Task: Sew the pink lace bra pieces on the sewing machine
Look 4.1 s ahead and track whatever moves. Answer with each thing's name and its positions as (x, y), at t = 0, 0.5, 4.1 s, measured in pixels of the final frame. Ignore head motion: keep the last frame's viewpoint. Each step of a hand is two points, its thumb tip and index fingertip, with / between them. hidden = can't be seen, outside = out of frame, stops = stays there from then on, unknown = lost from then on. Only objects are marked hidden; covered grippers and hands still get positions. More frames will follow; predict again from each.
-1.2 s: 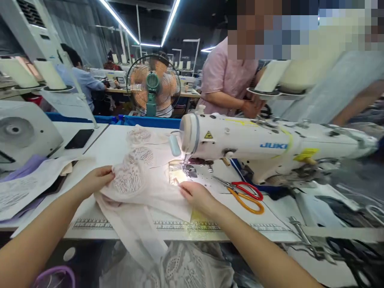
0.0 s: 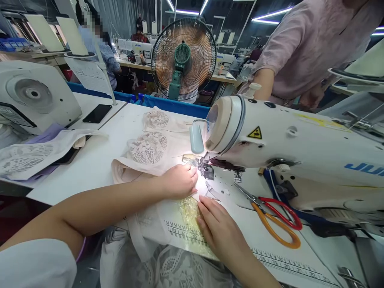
pink lace bra piece: (150, 172) (152, 169) (169, 193)
left hand: (197, 191)/(195, 176) (194, 185)/(193, 181) (169, 188)/(167, 178)
right hand: (200, 217)/(195, 204) (197, 210)/(192, 197) (196, 214)/(189, 221)

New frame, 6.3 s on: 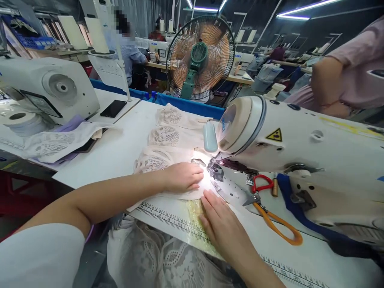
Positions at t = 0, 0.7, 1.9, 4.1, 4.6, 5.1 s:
pink lace bra piece: (165, 158) (169, 157) (167, 154) (178, 115) stops
pink lace bra piece: hidden hidden hidden outside (154, 286) (161, 171)
left hand: (199, 188)/(200, 183) (204, 185)/(200, 179) (203, 180)/(199, 187) outside/(164, 262) (141, 281)/(154, 265) (146, 138)/(153, 132)

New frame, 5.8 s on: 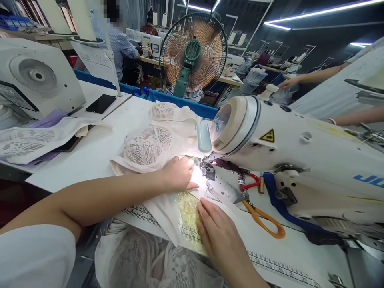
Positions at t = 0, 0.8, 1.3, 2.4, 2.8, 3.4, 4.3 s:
pink lace bra piece: (155, 168) (155, 163) (157, 160) (157, 157) (158, 155) (159, 152) (157, 166)
left hand: (198, 188)/(187, 173) (201, 188)/(195, 175) (195, 181)/(192, 179) (184, 177)/(191, 181) (184, 175)/(189, 180) (182, 162)/(187, 165) unknown
right hand: (202, 221)/(197, 207) (197, 220)/(195, 206) (196, 209)/(193, 196) (194, 210)/(192, 196) (194, 210)/(192, 196) (167, 215)/(167, 200) (204, 196)/(204, 204)

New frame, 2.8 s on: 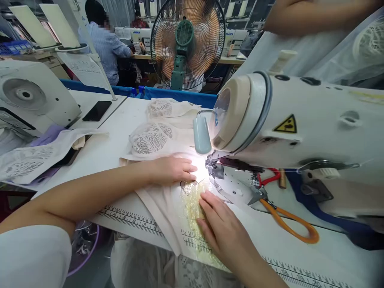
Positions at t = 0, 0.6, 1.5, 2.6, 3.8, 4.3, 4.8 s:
pink lace bra piece: (156, 158) (157, 155) (154, 173) (157, 162) (160, 160) (161, 157) (162, 155)
left hand: (186, 177)/(194, 182) (184, 163)/(190, 164) unknown
right hand: (200, 217)/(197, 201) (170, 226)/(169, 209) (211, 200)/(211, 210) (200, 214)/(198, 195) (205, 214)/(203, 197) (204, 213)/(202, 195) (201, 212)/(201, 189)

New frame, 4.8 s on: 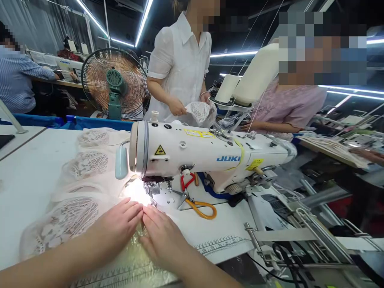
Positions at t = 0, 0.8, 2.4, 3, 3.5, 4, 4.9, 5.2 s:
pink lace bra piece: (87, 194) (91, 189) (106, 157) stops
pink lace bra piece: hidden hidden hidden outside (57, 236) (40, 227) (38, 220) (40, 217)
left hand: (136, 225)/(147, 220) (133, 219)/(138, 220) (46, 262)/(66, 229) unknown

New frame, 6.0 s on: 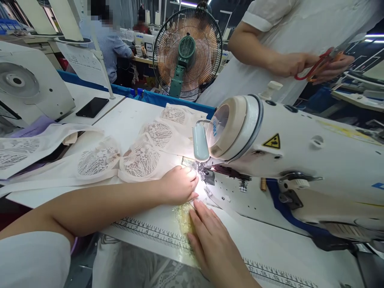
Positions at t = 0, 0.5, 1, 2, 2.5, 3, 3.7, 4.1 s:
pink lace bra piece: (123, 162) (123, 162) (126, 161) (131, 155) (129, 161) (91, 225) (157, 285) (149, 199)
left hand: (198, 195)/(194, 182) (193, 186)/(191, 183) (184, 193)/(186, 193) (187, 180)/(184, 181) (159, 171)/(168, 166) (93, 196)/(118, 166) (185, 267)/(169, 246) (159, 172)/(146, 174)
right hand: (192, 230)/(189, 211) (191, 220)/(189, 203) (193, 220)/(187, 208) (195, 220)/(186, 210) (161, 235)/(152, 223) outside/(109, 212) outside/(184, 278) (190, 205)/(196, 219)

